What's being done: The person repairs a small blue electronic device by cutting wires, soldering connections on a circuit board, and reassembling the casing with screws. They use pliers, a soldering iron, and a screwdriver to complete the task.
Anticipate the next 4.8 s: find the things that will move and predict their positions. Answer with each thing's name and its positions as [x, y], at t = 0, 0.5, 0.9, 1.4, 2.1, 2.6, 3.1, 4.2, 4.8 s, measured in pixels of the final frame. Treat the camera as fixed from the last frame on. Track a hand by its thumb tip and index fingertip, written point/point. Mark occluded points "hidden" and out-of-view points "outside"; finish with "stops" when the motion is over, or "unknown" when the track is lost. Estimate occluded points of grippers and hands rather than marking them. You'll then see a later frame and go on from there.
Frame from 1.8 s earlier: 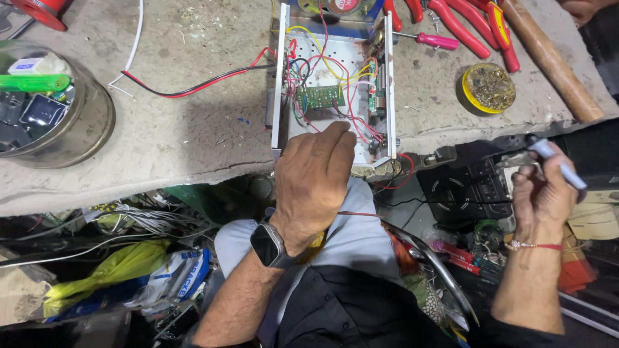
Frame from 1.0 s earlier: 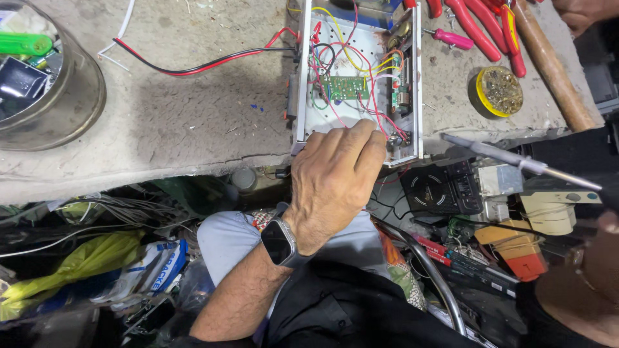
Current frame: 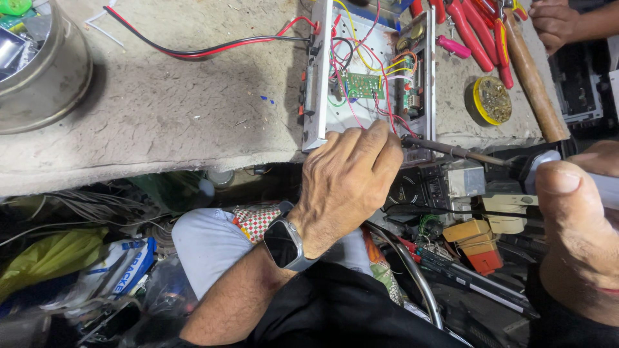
soldering iron with grey handle: [527, 168] [518, 181] [508, 199] [509, 195] [510, 199] [561, 218] [558, 225] [583, 171] [571, 186]
blue device cover with speaker: [373, 10] [375, 10] [376, 12] [377, 12] [379, 12] [380, 14] [381, 13] [383, 16] [410, 11]
left hand: [384, 159]/[391, 142] [385, 158]/[392, 141] [384, 158]/[391, 138] [383, 159]/[390, 137] [384, 159]/[391, 137] [383, 161]/[391, 138] [384, 161]/[391, 138] [383, 161]/[390, 139] [366, 163]/[386, 134]
right hand: [561, 179]/[556, 193] [541, 187]/[538, 203] [524, 200]/[526, 210] [528, 191]/[521, 206] [515, 207]/[524, 214] [596, 225]/[568, 227] [600, 228]/[573, 231] [585, 248]/[570, 256] [569, 268]/[557, 276]

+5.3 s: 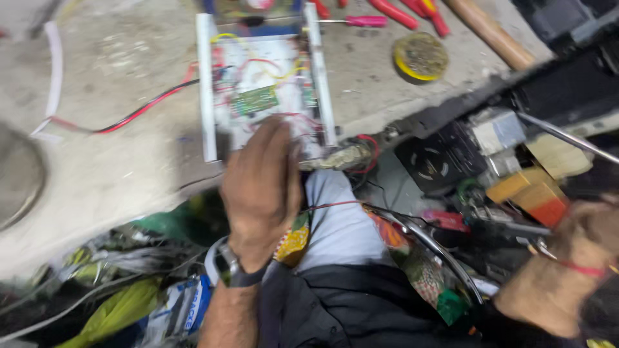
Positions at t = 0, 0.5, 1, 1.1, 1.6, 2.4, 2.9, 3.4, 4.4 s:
soldering iron with grey handle: [585, 145] [533, 127] [490, 115] stops
white metal device chassis with circuit board: [266, 95] [269, 91] [269, 91] [269, 91] [268, 85] [304, 132] [279, 95] [267, 102] [279, 97]
blue device cover with speaker: [256, 12] outside outside outside outside [222, 82] [224, 51] [208, 35] [216, 61]
left hand: [291, 158]/[283, 133] [233, 184]/[224, 177] [166, 90]/[154, 65] [181, 95]/[155, 69] [338, 141]/[218, 142] [322, 149]/[131, 135] [248, 148]/[45, 80] [217, 158]/[7, 40] [228, 164]/[157, 74]
right hand: outside [547, 98]/[529, 114] [421, 113]/[426, 111] [412, 49]/[440, 24] outside [302, 55]/[279, 33] [301, 38]/outside outside/[253, 11] [256, 35]/[258, 44]

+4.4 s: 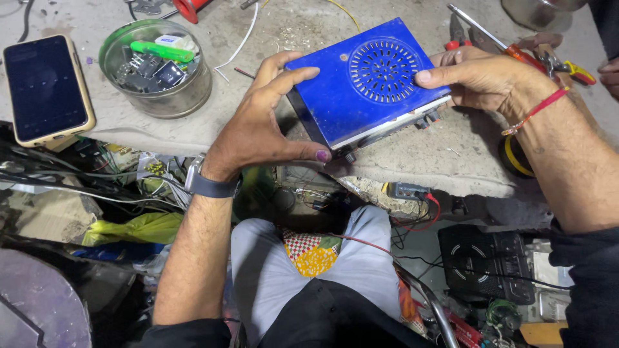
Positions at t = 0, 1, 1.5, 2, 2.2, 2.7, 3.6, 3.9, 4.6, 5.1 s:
white metal device chassis with circuit board: [387, 130] [407, 132] [389, 126] [358, 115] [354, 102] [355, 95] stops
blue device cover with speaker: [366, 83] [370, 101] [393, 111] [373, 95] [365, 88] [358, 85] stops
left hand: [325, 161]/[317, 73] [371, 177]/[324, 98] [354, 118]/[331, 74] [359, 140]/[319, 38] [357, 137]/[315, 32] [393, 143]/[432, 78] [407, 137]/[440, 94] [408, 135]/[434, 100] [409, 133]/[432, 96] [416, 131]/[433, 95]
right hand: [401, 78]/[394, 85] [408, 153]/[449, 101] [423, 106]/[435, 63] [385, 57]/[384, 24] [379, 27]/[360, 25] [440, 63]/[441, 49] [437, 128]/[440, 120] [430, 127]/[434, 119] [431, 121]/[437, 121] [432, 125]/[442, 125]

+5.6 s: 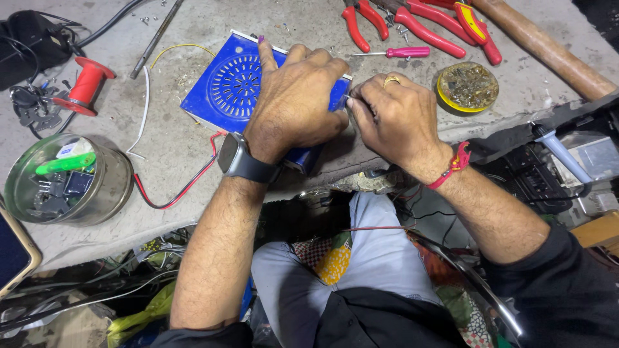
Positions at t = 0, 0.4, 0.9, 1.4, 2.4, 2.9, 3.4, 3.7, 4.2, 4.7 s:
large screwdriver with orange-red handle: outside outside outside outside outside outside [581, 7] [444, 171] [437, 162] [435, 160]
small metal screw: [346, 98] [345, 97] [346, 97] [345, 99] [350, 90] [355, 96] [360, 102] [363, 105] [350, 98] [348, 99]
left hand: [337, 119]/[342, 71] [336, 120]/[342, 74] [337, 118]/[342, 74] [337, 119]/[343, 73] [349, 109]/[343, 83] [341, 103]/[339, 88] [340, 112]/[339, 91] [342, 107]/[341, 88] [342, 108]/[344, 87] [340, 109]/[340, 92]
right hand: [353, 104]/[361, 98] [352, 104]/[358, 97] [349, 102]/[360, 100] [349, 102]/[358, 99] [355, 88]/[368, 97] outside [505, 23]/outside [447, 197]/[464, 174] [436, 186]/[451, 162] [437, 186]/[450, 162]

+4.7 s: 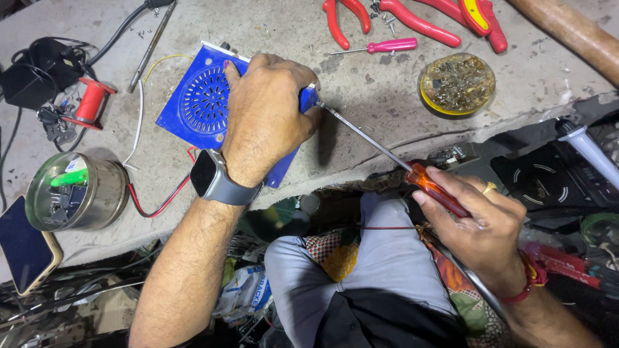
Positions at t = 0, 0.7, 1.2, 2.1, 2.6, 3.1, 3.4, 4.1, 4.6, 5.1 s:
large screwdriver with orange-red handle: [411, 170] [425, 154] [424, 148] [431, 147] [435, 147] [435, 145] [435, 152] outside stops
small metal screw: hidden hidden hidden hidden hidden hidden hidden hidden [279, 176] [267, 191]
left hand: [311, 115]/[310, 97] [314, 117]/[312, 92] [308, 110]/[304, 72] [298, 101]/[314, 64] [300, 103]/[316, 64] [299, 103]/[315, 66] [307, 103]/[313, 72] [270, 199]/[253, 144] [270, 192]/[252, 148] [267, 190]/[252, 146]
right hand: [420, 196]/[434, 170] [439, 169]/[452, 154] [430, 183]/[467, 142] [444, 155]/[453, 161] [441, 184]/[458, 157] [451, 160]/[461, 148] [453, 154]/[447, 175] [391, 67]/[393, 47] [295, 174]/[280, 163] [278, 188]/[281, 182]

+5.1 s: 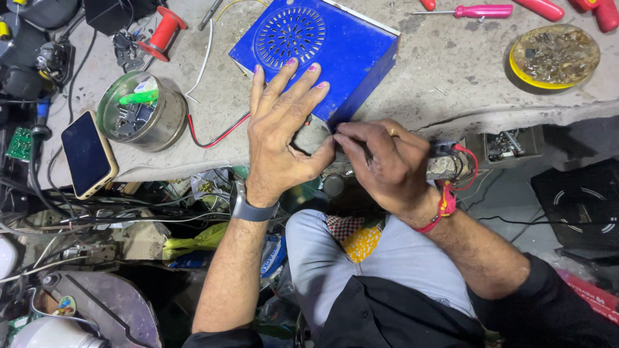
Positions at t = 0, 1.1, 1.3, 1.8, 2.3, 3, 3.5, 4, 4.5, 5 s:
large screwdriver with orange-red handle: outside outside outside outside outside outside outside outside [489, 184] [480, 180]
left hand: [327, 139]/[327, 87] [332, 138]/[324, 89] [334, 137]/[323, 89] [334, 138]/[322, 89] [334, 141]/[323, 88] [339, 140]/[321, 87] [337, 138]/[321, 88] stops
right hand: [342, 136]/[350, 127] [341, 132]/[345, 129] [345, 133]/[345, 129] [345, 132]/[346, 132] [342, 128]/[345, 131] [349, 132]/[357, 128] [353, 128]/[358, 129] outside [482, 207]/[496, 185] [469, 206]/[479, 184]

